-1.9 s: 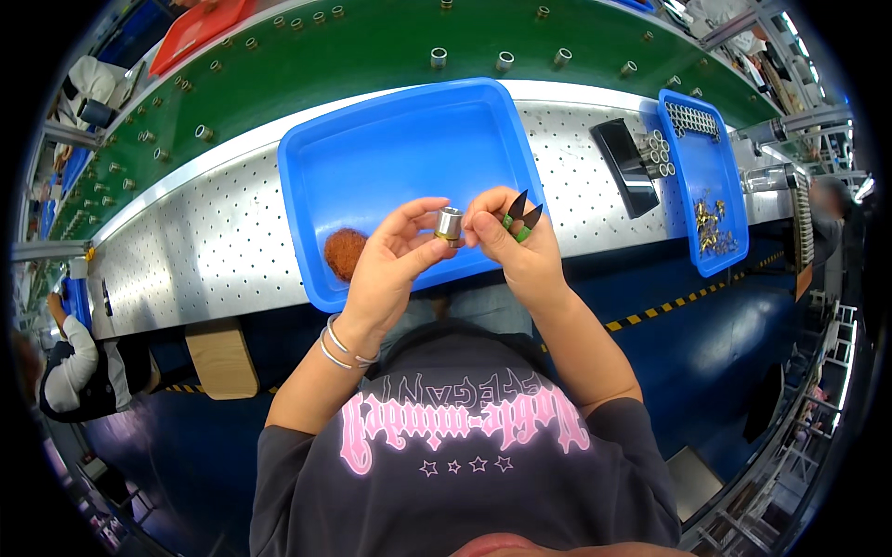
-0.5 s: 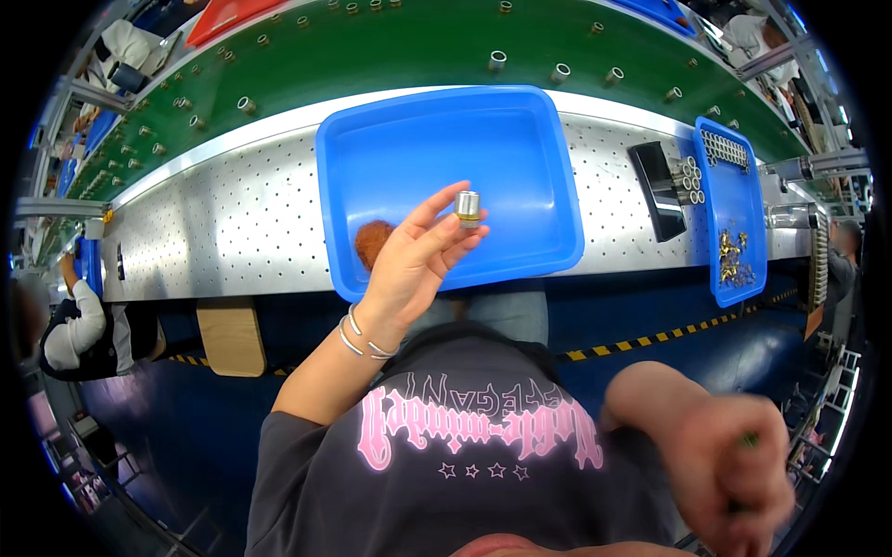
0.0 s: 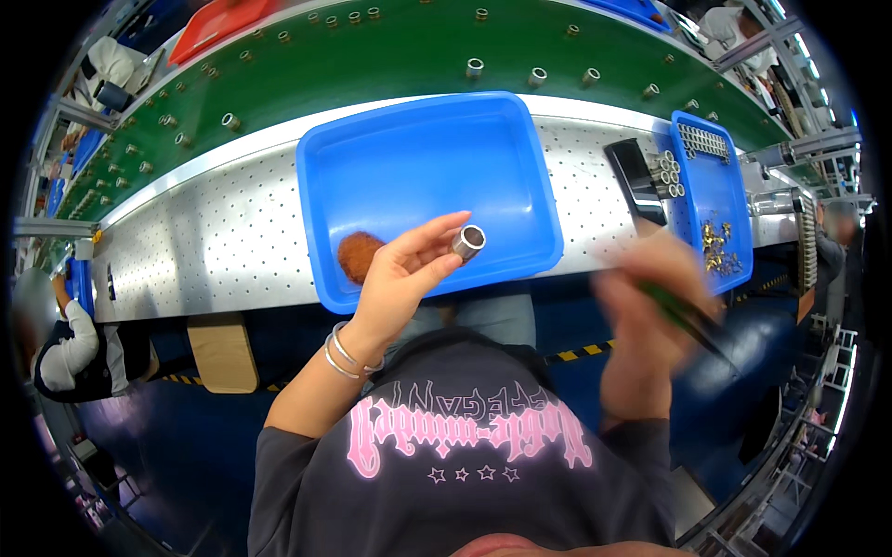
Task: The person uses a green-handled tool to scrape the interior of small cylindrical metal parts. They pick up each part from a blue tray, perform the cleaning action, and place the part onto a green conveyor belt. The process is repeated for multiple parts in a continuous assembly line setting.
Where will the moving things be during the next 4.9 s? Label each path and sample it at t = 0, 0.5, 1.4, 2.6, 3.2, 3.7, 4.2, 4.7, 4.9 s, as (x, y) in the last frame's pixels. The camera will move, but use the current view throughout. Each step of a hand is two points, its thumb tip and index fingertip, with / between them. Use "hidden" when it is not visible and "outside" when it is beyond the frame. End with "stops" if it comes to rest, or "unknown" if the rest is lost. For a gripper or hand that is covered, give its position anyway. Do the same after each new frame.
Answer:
green-handled snips: (683, 317) (549, 225) (607, 209) (577, 195) (491, 235) (496, 240) (497, 235) (501, 231) (505, 233)
cylindrical metal part: (468, 242) (461, 242) (455, 227) (456, 232) (442, 217) (445, 222) stops
left hand: (459, 259)/(459, 209) (457, 259)/(459, 215) (445, 240)/(449, 203) (454, 248)/(454, 209) (440, 234)/(435, 195) (447, 240)/(437, 198) (441, 234)/(438, 195) (446, 237)/(444, 202) (443, 230)/(445, 200)
right hand: (614, 314)/(625, 290) (501, 231)/(499, 235) (565, 197)/(549, 201) (527, 186)/(509, 174) (475, 240)/(478, 224) (478, 245)/(479, 232) (476, 247)/(482, 227) (478, 236)/(485, 222) (479, 235)/(483, 221)

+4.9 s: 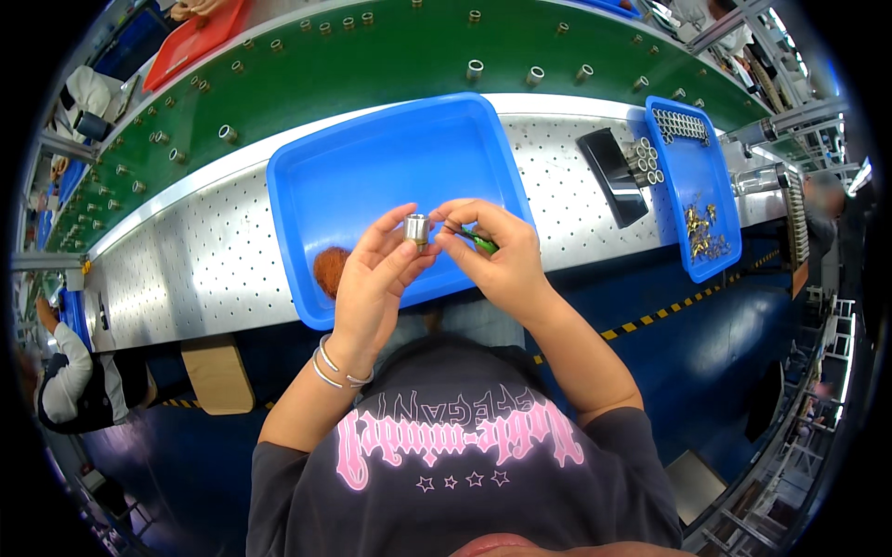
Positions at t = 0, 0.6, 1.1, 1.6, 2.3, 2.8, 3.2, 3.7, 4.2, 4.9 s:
green-handled snips: (472, 237) (473, 236) (476, 253) (490, 245) (474, 253) (472, 254) (512, 242) (481, 255) (479, 257) (498, 222)
cylindrical metal part: (417, 230) (420, 228) (423, 244) (432, 247) (417, 231) (419, 235) (414, 234) (426, 239) (424, 240) (412, 232)
left hand: (409, 239)/(411, 208) (429, 246)/(420, 204) (426, 256)/(430, 215) (431, 260)/(441, 219) (426, 246)/(419, 206) (432, 257)/(420, 211) (420, 250)/(413, 208) (436, 260)/(426, 212) (439, 264)/(423, 214) (424, 252)/(408, 210)
right hand: (446, 241)/(449, 226) (449, 238)/(452, 222) (455, 260)/(460, 239) (476, 252)/(476, 233) (460, 261)/(461, 238) (460, 257)/(457, 239) (490, 250)/(495, 224) (465, 261)/(465, 242) (465, 259)/(466, 248) (495, 233)/(513, 224)

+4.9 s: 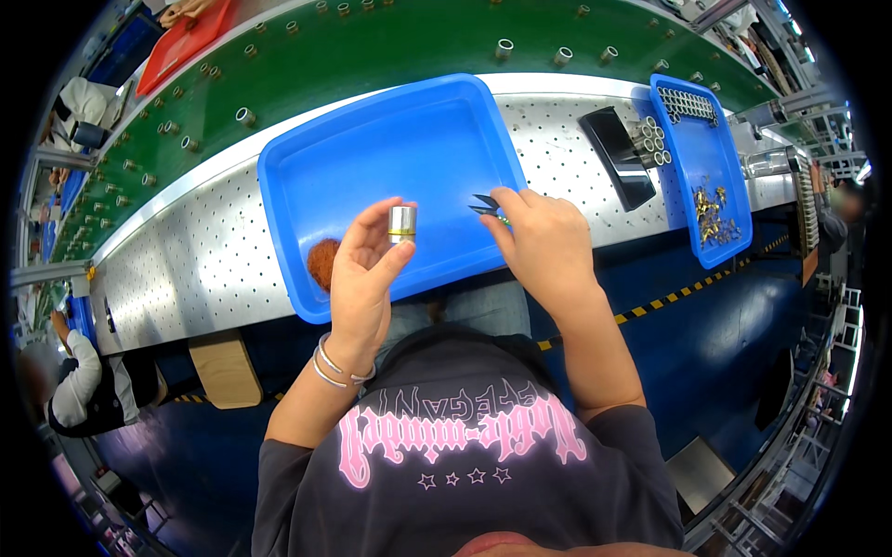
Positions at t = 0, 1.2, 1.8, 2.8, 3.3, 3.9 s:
green-handled snips: (492, 209) (469, 227) (463, 232) (459, 52) (524, 140) (434, 243)
cylindrical metal part: (403, 223) (432, 246) (427, 251) (440, 56) stops
cylindrical metal part: (170, 128) (170, 128) (170, 128) (170, 128) (102, 131) (403, 230)
left hand: (412, 244)/(395, 201) (439, 269)/(427, 221) (425, 261)/(422, 220) (197, 137)/(191, 128) (180, 119)/(180, 114) (408, 243)/(424, 199)
right hand: (490, 221)/(508, 210) (443, 238)/(441, 232) (438, 249)/(437, 244) (441, 56)/(441, 63) (503, 138)/(490, 143) (436, 242)/(422, 232)

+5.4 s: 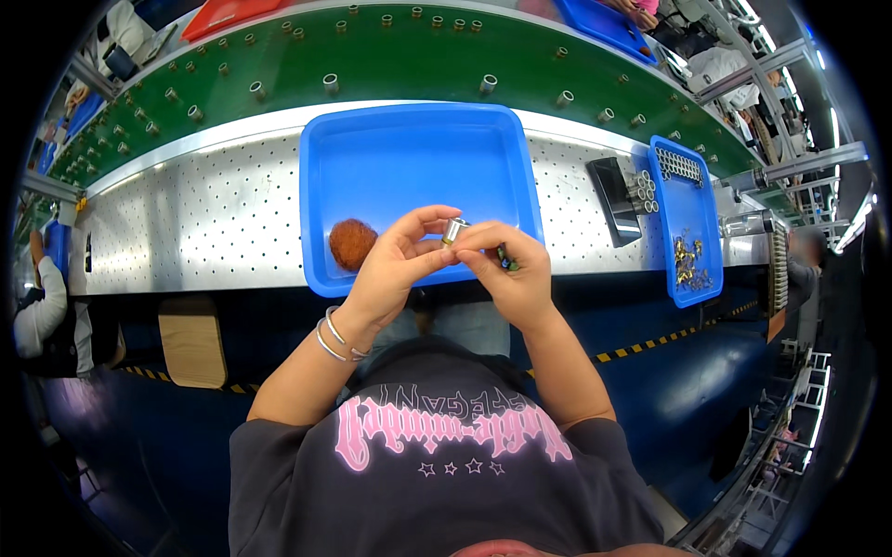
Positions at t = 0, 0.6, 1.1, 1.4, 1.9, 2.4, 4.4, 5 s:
green-handled snips: (505, 256) (531, 253) (488, 250) (531, 234) (539, 201) (585, 208) (471, 229) (472, 235)
cylindrical metal part: (454, 233) (442, 226) (459, 245) (452, 233) (465, 247) (449, 232) (426, 212) (432, 217)
left hand: (452, 253)/(454, 211) (436, 235)/(439, 203) (454, 260)/(453, 215) (440, 244)/(446, 213) (455, 262)/(459, 223) (443, 247)/(444, 211) (421, 226)/(418, 194) (426, 234)/(421, 197)
right hand: (465, 256)/(464, 251) (483, 252)/(484, 247) (476, 243)/(473, 227) (499, 224)/(505, 228) (505, 197)/(499, 208) (559, 194)/(543, 206) (456, 233)/(461, 215) (457, 237)/(462, 225)

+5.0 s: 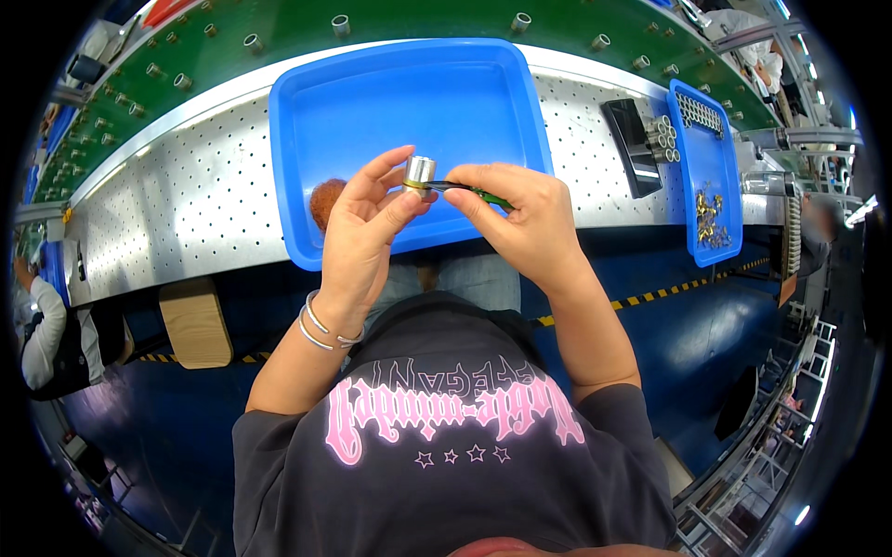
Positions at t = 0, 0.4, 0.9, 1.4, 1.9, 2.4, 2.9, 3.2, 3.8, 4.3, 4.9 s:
green-handled snips: (471, 191) (482, 181) (485, 180) (472, 188) (479, 203) (502, 196) (470, 201) (469, 196) (477, 199) (480, 187) (565, 134)
cylindrical metal part: (420, 174) (417, 174) (422, 176) (423, 177) (424, 188) (433, 197) (402, 171) (409, 177) (415, 178) (431, 195) (552, 126)
left hand: (415, 194)/(409, 148) (410, 188)/(409, 148) (415, 190)/(419, 153) (423, 194)/(423, 154) (429, 205)/(432, 158) (429, 211)/(441, 166) (410, 190)/(400, 142) (417, 200)/(405, 147) (422, 201)/(410, 147) (435, 212)/(440, 164) (215, 72)/(209, 58)
right hand: (454, 195)/(458, 179) (446, 197)/(456, 180) (457, 189)/(464, 172) (456, 194)/(457, 172) (463, 206)/(461, 182) (476, 200)/(475, 175) (454, 209)/(461, 185) (454, 200)/(457, 183) (458, 200)/(459, 186) (452, 192)/(447, 182) (561, 128)/(568, 123)

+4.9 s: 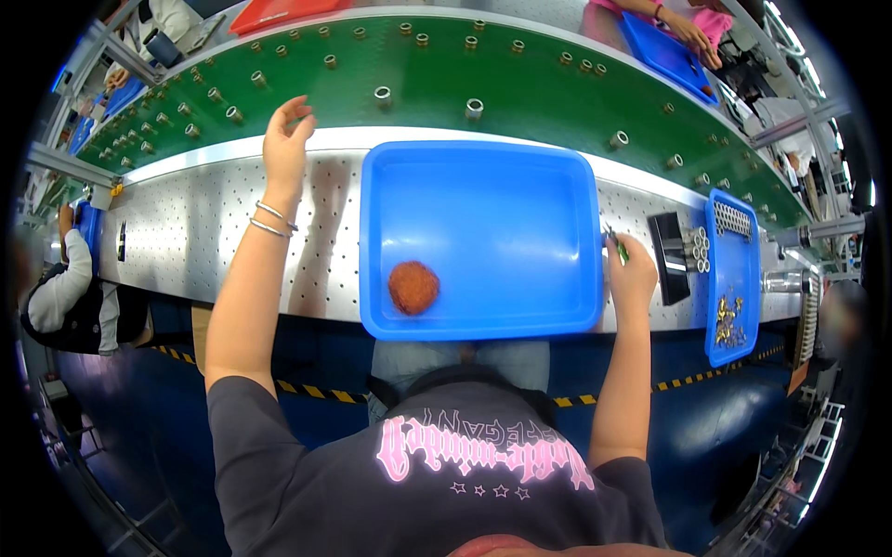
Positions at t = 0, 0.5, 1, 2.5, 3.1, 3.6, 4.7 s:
green-handled snips: (617, 246) (635, 259) (550, 254) (504, 306) (525, 306) (527, 306) (534, 275)
cylindrical metal part: (258, 79) (258, 85) (288, 73) (487, 295) (484, 289) (470, 278) (491, 301)
left hand: (313, 116)/(306, 98) (263, 86)/(258, 76) (296, 82)/(293, 71) (481, 303)/(476, 270) (466, 296)/(464, 259) (454, 286)/(460, 246) (476, 312)/(471, 250)
right hand: (615, 241)/(621, 236) (621, 241)/(615, 238) (530, 242)/(525, 227) (496, 298)/(498, 285) (493, 300)/(496, 299) (495, 300)/(498, 303) (494, 284)/(494, 278)

